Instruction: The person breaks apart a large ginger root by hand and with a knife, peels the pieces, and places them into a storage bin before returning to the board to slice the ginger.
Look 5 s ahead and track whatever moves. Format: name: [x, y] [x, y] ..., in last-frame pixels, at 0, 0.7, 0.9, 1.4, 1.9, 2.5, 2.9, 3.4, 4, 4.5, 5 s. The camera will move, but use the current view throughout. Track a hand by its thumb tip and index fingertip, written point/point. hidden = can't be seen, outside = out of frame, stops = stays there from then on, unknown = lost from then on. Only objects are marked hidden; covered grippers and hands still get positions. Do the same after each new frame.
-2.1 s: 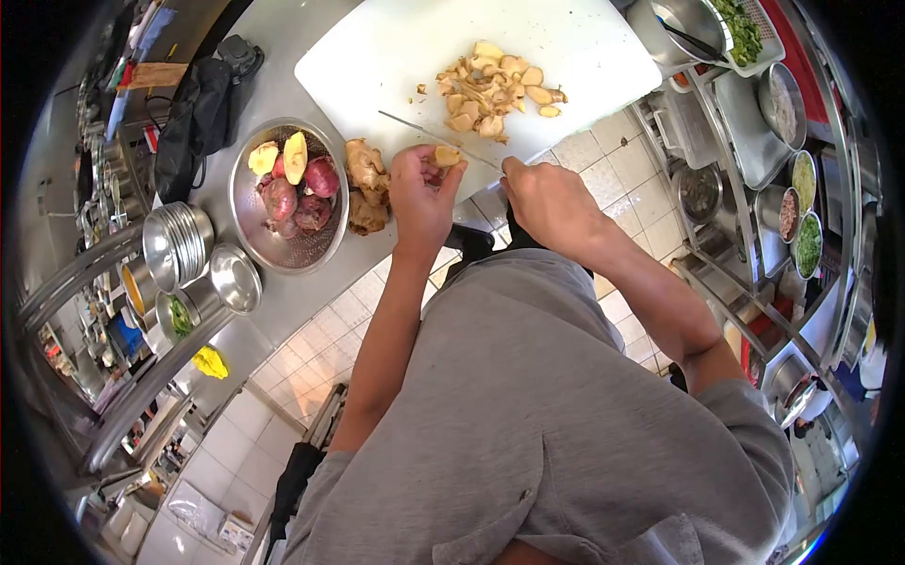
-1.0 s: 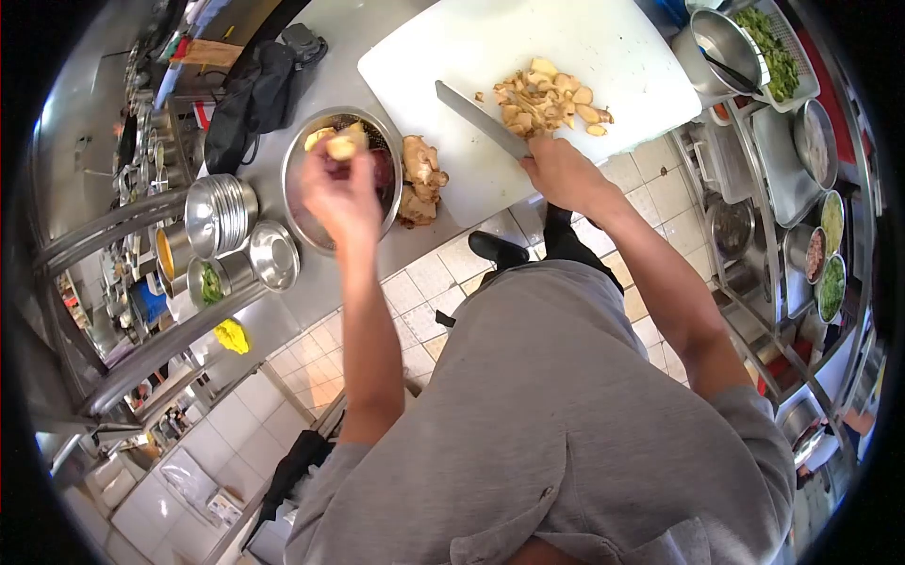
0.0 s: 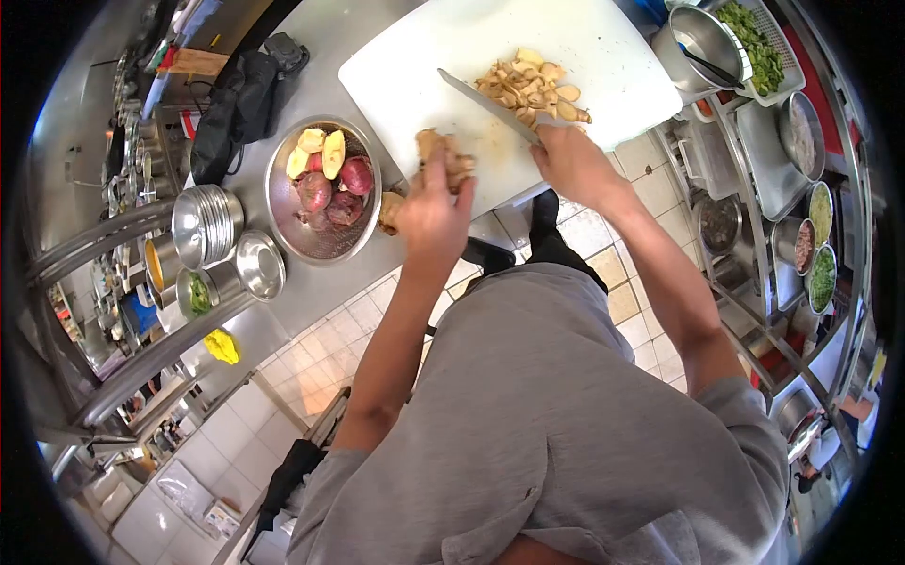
kitchen knife: [498, 112] [498, 119] [496, 165] [491, 169] [467, 135] [469, 138] [471, 149] [477, 121] [491, 130] [456, 105] [445, 148]
large unpeeled ginger root: [444, 155] [474, 157] [477, 158] [483, 154] [475, 168] [475, 175] [474, 180] [466, 169] [447, 158] [461, 156] [449, 162]
left hand: [469, 179]/[440, 148] [491, 173]/[457, 148] [491, 176]/[464, 151] [492, 182]/[473, 166] [488, 177]/[461, 150] [486, 190]/[461, 157] [483, 190]/[460, 158] [483, 180]/[458, 159] [462, 174]/[446, 158] [481, 176]/[452, 150] [468, 174]/[440, 153]
right hand: [539, 149]/[548, 149] [551, 173]/[555, 168] [576, 230]/[573, 210] [577, 227]/[573, 211] [525, 165]/[531, 166] [518, 166]/[529, 167] [530, 182]/[541, 182] [514, 156]/[519, 157] [522, 169]/[537, 174] [508, 168]/[524, 172] [499, 190]/[512, 190]

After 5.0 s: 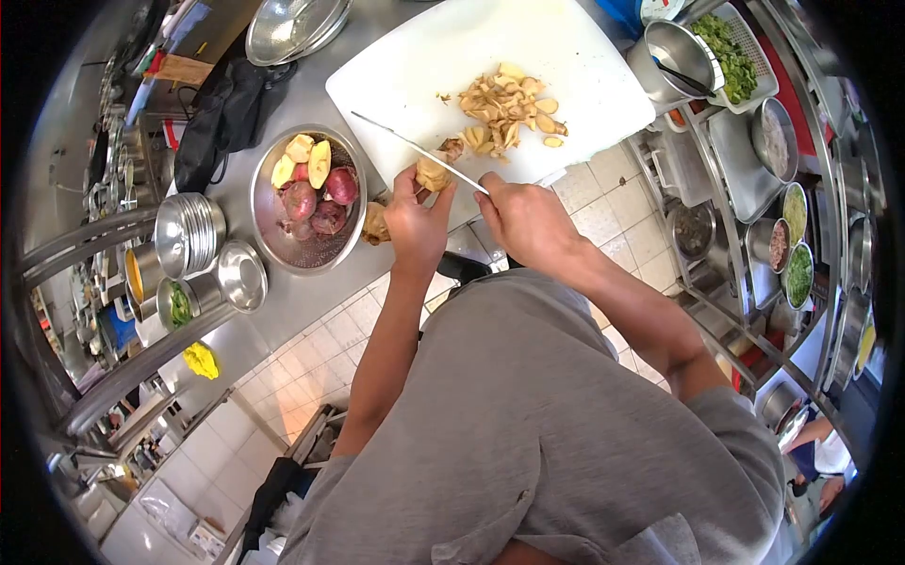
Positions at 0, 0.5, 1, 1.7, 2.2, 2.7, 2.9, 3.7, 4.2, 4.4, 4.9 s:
kitchen knife: [431, 157] [432, 158] [453, 140] [437, 152] [461, 162] [446, 138] [457, 134] [449, 147] [459, 128] [473, 156] [473, 177]
large unpeeled ginger root: [433, 172] [435, 174] [461, 167] [433, 179] [445, 180] [424, 182] [428, 170] [425, 185] [427, 167] [432, 180] [434, 195]
left hand: [451, 183]/[425, 162] [454, 183]/[428, 164] [461, 183]/[442, 153] [453, 192]/[432, 167] [459, 193]/[438, 167] [436, 187]/[425, 171] [434, 177]/[421, 163] [436, 190]/[416, 174] [400, 163]/[419, 149] [441, 182]/[416, 176] [454, 197]/[425, 188]
right hand: [483, 197]/[495, 197] [489, 201]/[497, 198] [502, 184]/[509, 184] [497, 190]/[500, 184] [522, 213]/[520, 202] [482, 175]/[491, 176] [494, 183]/[501, 181] [488, 185]/[493, 185] [501, 178]/[504, 173] [508, 206]/[518, 210] [527, 219]/[528, 217]

